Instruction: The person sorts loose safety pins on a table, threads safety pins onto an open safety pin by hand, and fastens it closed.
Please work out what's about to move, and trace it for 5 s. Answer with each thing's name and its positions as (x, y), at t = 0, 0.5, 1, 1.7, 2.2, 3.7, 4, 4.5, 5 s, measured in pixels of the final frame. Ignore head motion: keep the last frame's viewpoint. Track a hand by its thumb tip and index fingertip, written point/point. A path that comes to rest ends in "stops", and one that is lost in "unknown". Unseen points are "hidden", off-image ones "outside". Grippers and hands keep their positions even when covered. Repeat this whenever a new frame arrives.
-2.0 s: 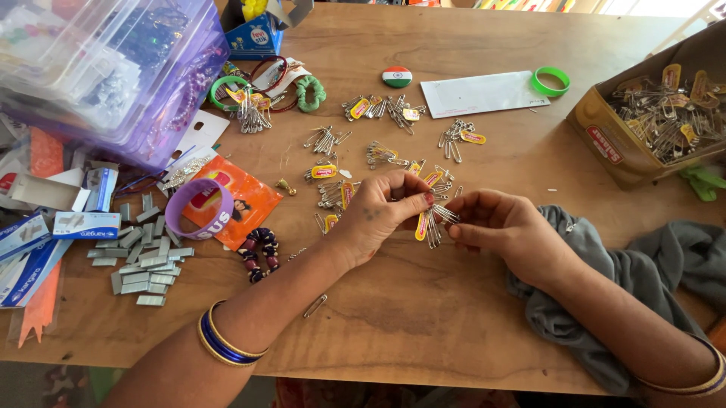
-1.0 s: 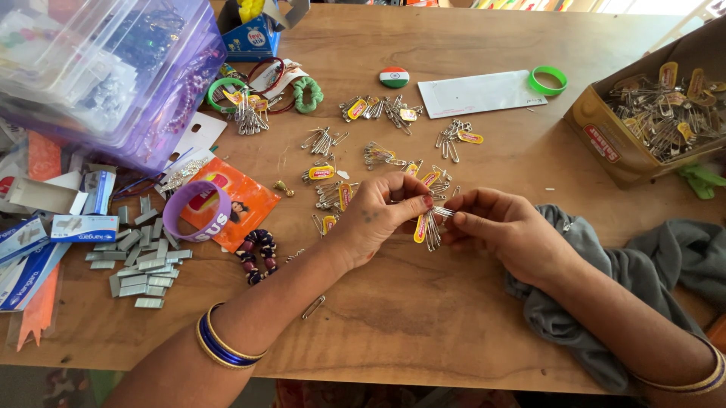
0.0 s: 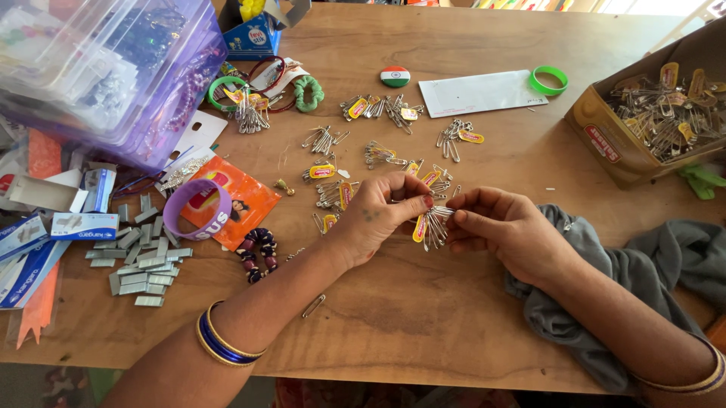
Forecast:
bunch of safety pins with yellow tag: (430, 224) (429, 225) (429, 225) (430, 225) (430, 225) (423, 217) (415, 209) (420, 212) (430, 220)
silver safety pin: hidden hidden hidden hidden hidden (474, 237) (474, 237) (478, 236) (483, 201)
left hand: (428, 202)/(429, 196) (428, 202)/(429, 196) (428, 201)/(431, 195) (429, 201)/(430, 195) (429, 201)/(430, 197) (429, 193)/(429, 192) (417, 184)/(417, 181) (425, 194)/(425, 189) (433, 203)/(435, 200)
right hand: (464, 211)/(450, 206) (463, 211)/(451, 206) (462, 214)/(448, 207) (462, 213)/(448, 208) (464, 212)/(449, 207) (482, 202)/(474, 190) (496, 215)/(497, 206) (486, 245)/(495, 238) (485, 205)/(471, 193)

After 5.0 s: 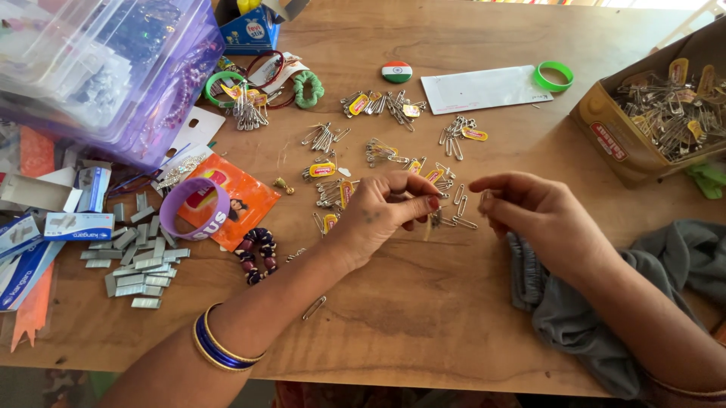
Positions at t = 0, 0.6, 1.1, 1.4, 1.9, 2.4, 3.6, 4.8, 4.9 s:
bunch of safety pins with yellow tag: (432, 220) (443, 225) (441, 225) (440, 224) (445, 227) (445, 228) (439, 222) (446, 227) (446, 226)
silver safety pin: (485, 201) (460, 210) (462, 211) (460, 214) (454, 218) (452, 218) hidden hidden hidden
silver safety pin: (464, 223) (464, 223) hidden hidden hidden hidden (481, 198) (458, 215) (457, 215)
left hand: (435, 202)/(437, 199) (435, 207)/(438, 204) (435, 206)/(436, 203) (434, 209)/(438, 207) (438, 209)/(440, 210) (440, 211)/(442, 212) (433, 204)/(437, 203) (443, 215)/(443, 212) (443, 216)/(443, 212)
right hand: (488, 204)/(474, 192) (476, 207)/(468, 206) (478, 209)/(471, 193) (474, 217)/(465, 203) (470, 217)/(462, 210) (469, 217)/(461, 210) (485, 203)/(480, 195) (475, 208)/(472, 209) (473, 209)/(470, 212)

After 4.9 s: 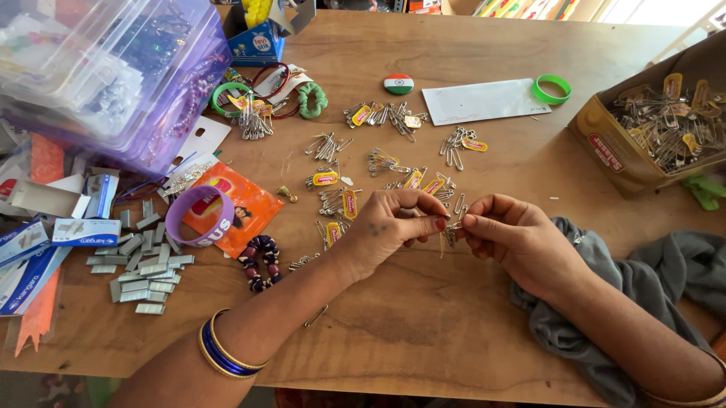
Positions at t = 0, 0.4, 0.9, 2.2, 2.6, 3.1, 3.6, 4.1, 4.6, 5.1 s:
bunch of safety pins with yellow tag: (447, 235) (445, 239) (443, 250) (449, 252) (445, 248) (447, 243) (450, 248) (448, 248) (447, 238) (646, 112)
left hand: (443, 224)/(443, 220) (444, 224)/(444, 221) (449, 230)/(454, 227) (448, 234)/(456, 230) (445, 224)/(456, 229) (442, 213)/(454, 224) (447, 217)/(452, 230) (446, 220)/(448, 229) (445, 210)/(456, 221) (426, 199)/(431, 200)
right hand: (473, 217)/(471, 220) (466, 228)/(459, 218) (461, 243)/(459, 230) (473, 242)/(470, 226) (470, 241)/(469, 234) (473, 238)/(474, 211) (475, 237)/(476, 221) (476, 235)/(476, 222) (475, 232)/(468, 226) (691, 115)/(693, 108)

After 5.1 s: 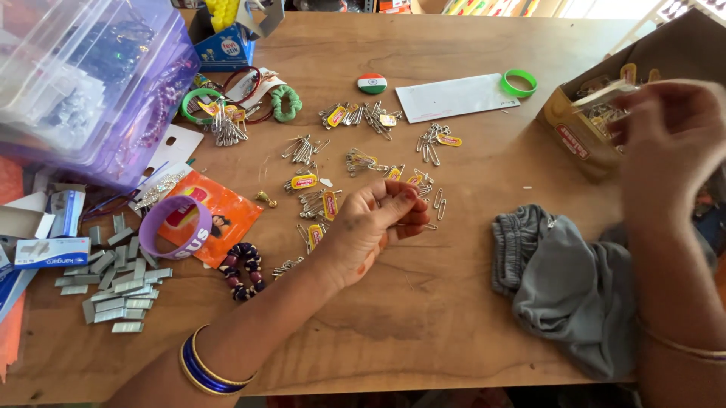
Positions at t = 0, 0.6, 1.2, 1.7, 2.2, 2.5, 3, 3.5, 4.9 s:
bunch of safety pins with yellow tag: (419, 181) (419, 181) (419, 181) (419, 181) (419, 181) (419, 181) (420, 193) (426, 196) (419, 220)
left hand: (406, 194)/(411, 195) (407, 194)/(411, 194) (403, 195)/(407, 196) (397, 204)/(393, 201) (384, 195)/(391, 192) (386, 205)/(393, 200) (383, 207)/(399, 194) (384, 206)/(390, 202) (414, 214)/(419, 198)
right hand: (647, 101)/(649, 94) (641, 107)/(641, 103) (635, 105)/(639, 90) (486, 230)/(491, 220) (473, 192)/(463, 187) (474, 181)/(440, 165) (457, 208)/(414, 191) (448, 179)/(439, 171) (424, 207)/(420, 186)

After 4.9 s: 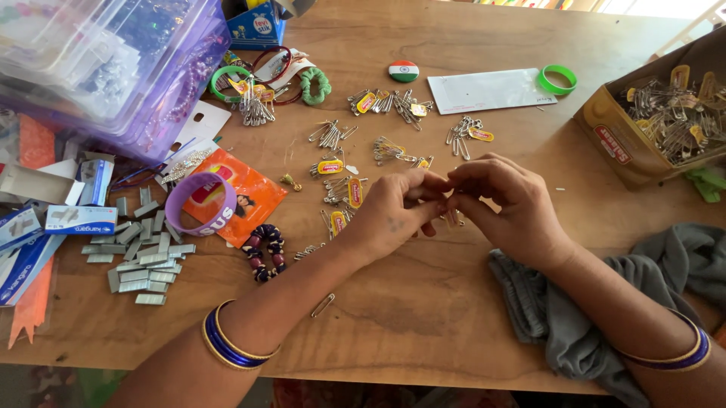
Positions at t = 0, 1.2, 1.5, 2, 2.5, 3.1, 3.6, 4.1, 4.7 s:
bunch of safety pins with yellow tag: (451, 211) (445, 201) (445, 204) (433, 205) (432, 212) (433, 214) (432, 214) (434, 213) (441, 181)
silver safety pin: hidden hidden hidden (475, 179) (446, 191) (445, 189) (445, 189) (442, 193) hidden
left hand: (446, 204)/(451, 189) (433, 188)/(434, 180) (428, 187)/(434, 181) (429, 188)/(432, 189) (430, 190)/(432, 191) (429, 192)/(429, 194) (428, 193)/(428, 193) (430, 190)/(428, 191) (431, 171)/(431, 175)
right hand: (458, 198)/(455, 175) (469, 202)/(457, 188) (466, 201)/(458, 190) (485, 174)/(473, 168) (469, 190)/(455, 186) (469, 187)/(453, 186) (468, 188)/(453, 187) (466, 192)/(452, 193) (483, 196)/(483, 185)

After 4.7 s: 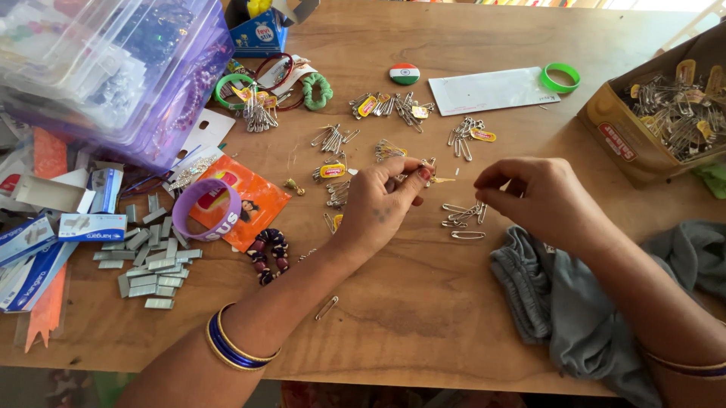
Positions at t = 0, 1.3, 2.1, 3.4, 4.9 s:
bunch of safety pins with yellow tag: (437, 178) (435, 191) (438, 185) (432, 187) (445, 200)
silver safety pin: (467, 235) (452, 181) (448, 191) hidden hidden
left hand: (429, 170)/(430, 174) (434, 185)/(431, 185) (429, 175)/(429, 178) (428, 176)/(429, 180) (443, 198)/(442, 195)
right hand: (481, 194)/(481, 183) (474, 177)/(469, 179) (478, 176)/(479, 176) (489, 177)/(470, 161) (474, 184)/(469, 178)

